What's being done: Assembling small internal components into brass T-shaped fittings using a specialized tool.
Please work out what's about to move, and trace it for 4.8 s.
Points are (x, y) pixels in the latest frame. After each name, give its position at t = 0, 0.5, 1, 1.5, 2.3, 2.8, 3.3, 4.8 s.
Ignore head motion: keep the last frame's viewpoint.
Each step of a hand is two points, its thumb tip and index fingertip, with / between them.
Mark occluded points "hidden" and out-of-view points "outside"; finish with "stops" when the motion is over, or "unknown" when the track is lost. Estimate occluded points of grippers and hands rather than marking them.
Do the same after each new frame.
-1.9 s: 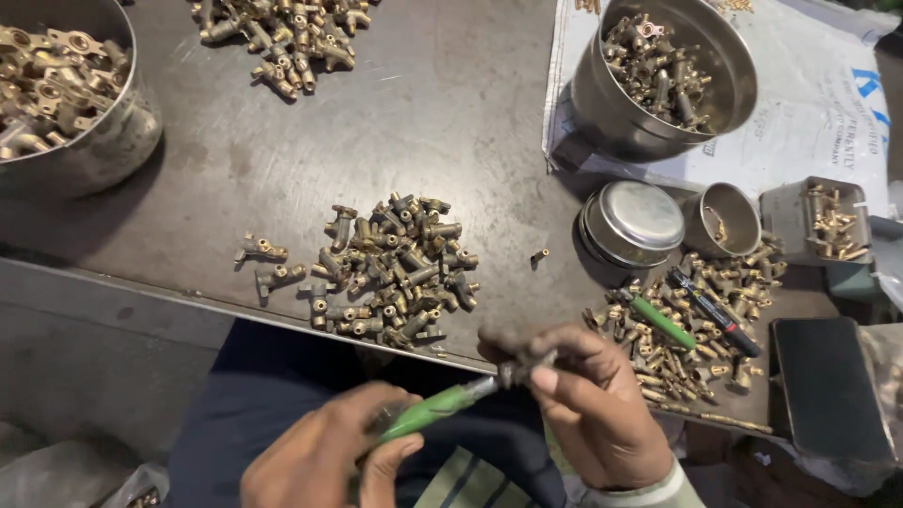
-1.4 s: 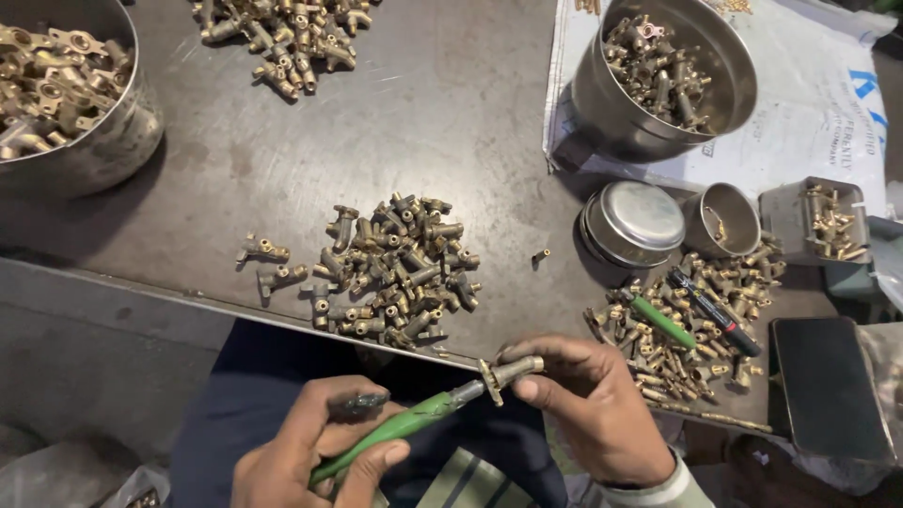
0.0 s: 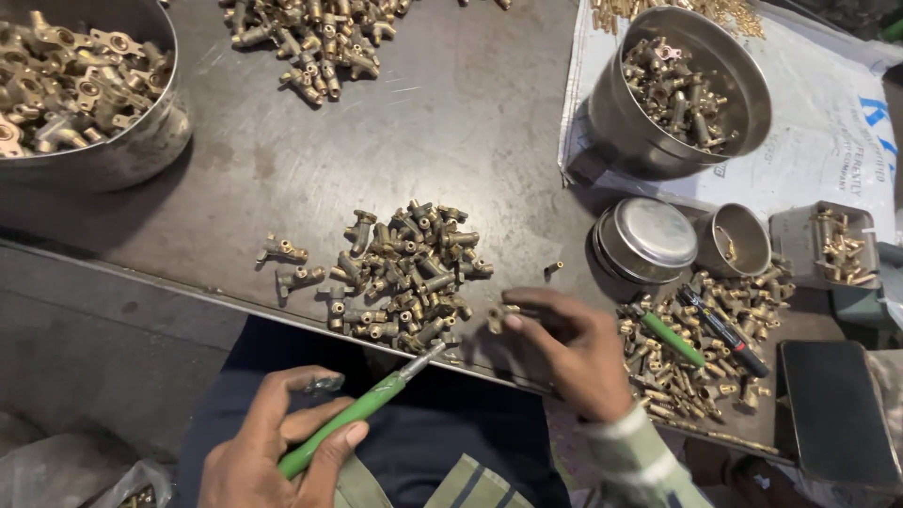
green-handled tool: (360, 409) (447, 387) (401, 446) (419, 411) (443, 440) (554, 459) (553, 470) (427, 403)
brass T-shaped fitting: (502, 316) (510, 356) (482, 401) (469, 374) (587, 382) hidden hidden (564, 332)
small tapered brass spindle: hidden hidden hidden hidden (501, 359) (506, 363) (502, 379) (518, 347)
left hand: (354, 426)/(326, 380) (429, 421)/(444, 385) (395, 467)/(382, 398) (387, 434)/(395, 399) (418, 444)/(424, 386) (451, 468)/(452, 371) (440, 447)/(481, 377) (403, 416)/(384, 388)
right hand: (510, 323)/(511, 301) (531, 366)/(528, 345) (493, 387)/(485, 380) (491, 365)/(477, 351) (605, 354)/(563, 344) (548, 429)/(529, 382) (548, 442)/(528, 400) (596, 321)/(564, 311)

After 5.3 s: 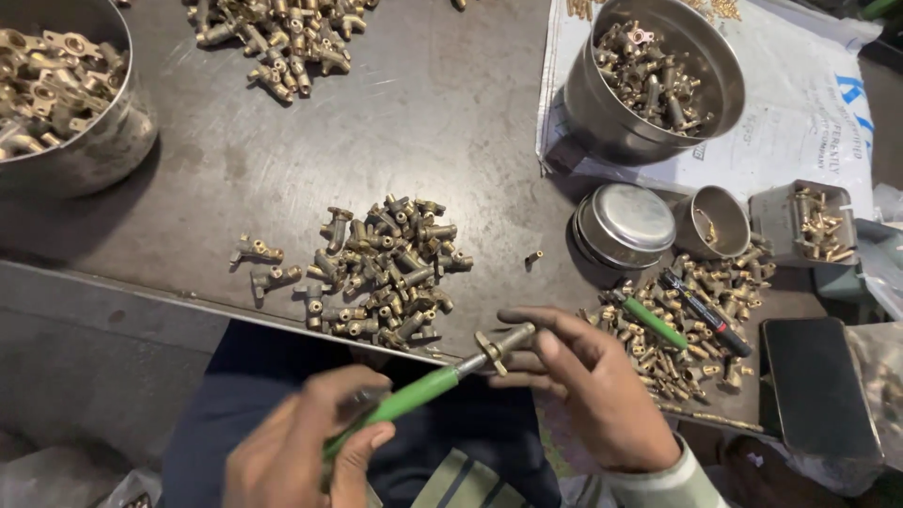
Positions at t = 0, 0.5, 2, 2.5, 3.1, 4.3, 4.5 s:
green-handled tool: (406, 399) (403, 415) (412, 424) (424, 427) (395, 424) (284, 434) (320, 432)
brass T-shaped fitting: (504, 346) (510, 361) (504, 366) (519, 367) (515, 358) hidden hidden
left hand: (378, 412)/(368, 377) (383, 429)/(365, 383) (388, 431)/(380, 388) (397, 434)/(387, 377) (385, 440)/(360, 373) (255, 475)/(238, 472) (297, 460)/(261, 428)
right hand: (540, 351)/(510, 322) (523, 361)/(514, 344) (526, 361)/(511, 348) (544, 359)/(520, 333) (532, 370)/(518, 345) (472, 276)/(477, 258) (472, 275)/(482, 264)

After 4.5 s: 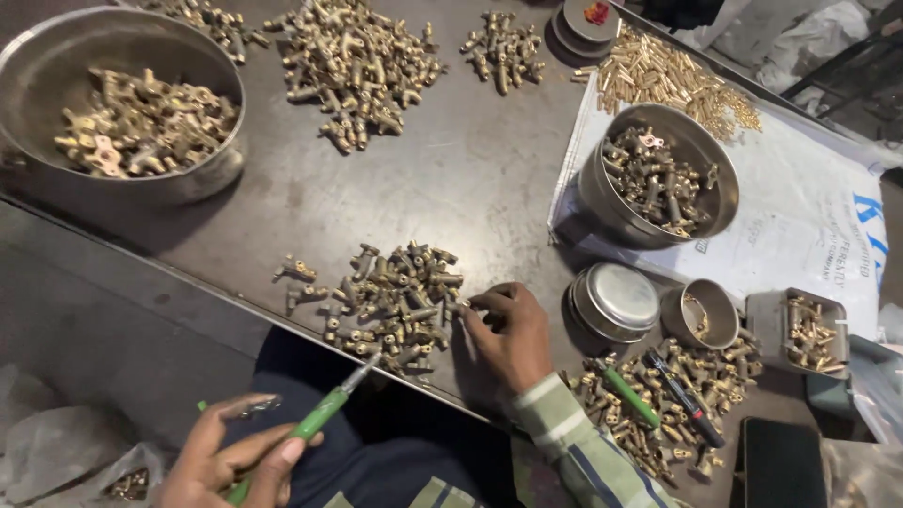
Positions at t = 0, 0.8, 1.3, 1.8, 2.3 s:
green-handled tool: (313, 421) (325, 412) (312, 400) (411, 432) (523, 504)
brass T-shaped fitting: (460, 306) (399, 388) (397, 361) (444, 460) hidden
small tapered brass spindle: hidden hidden hidden (479, 365) (467, 379)
left hand: (290, 440)/(267, 408) (306, 428)/(320, 366) (302, 413)/(296, 369) (400, 432)/(418, 376) (400, 439)/(438, 361)
right hand: (462, 310)/(473, 302) (410, 402)/(417, 384) (438, 364)/(438, 341) (451, 419)/(432, 405) (494, 438)/(480, 395)

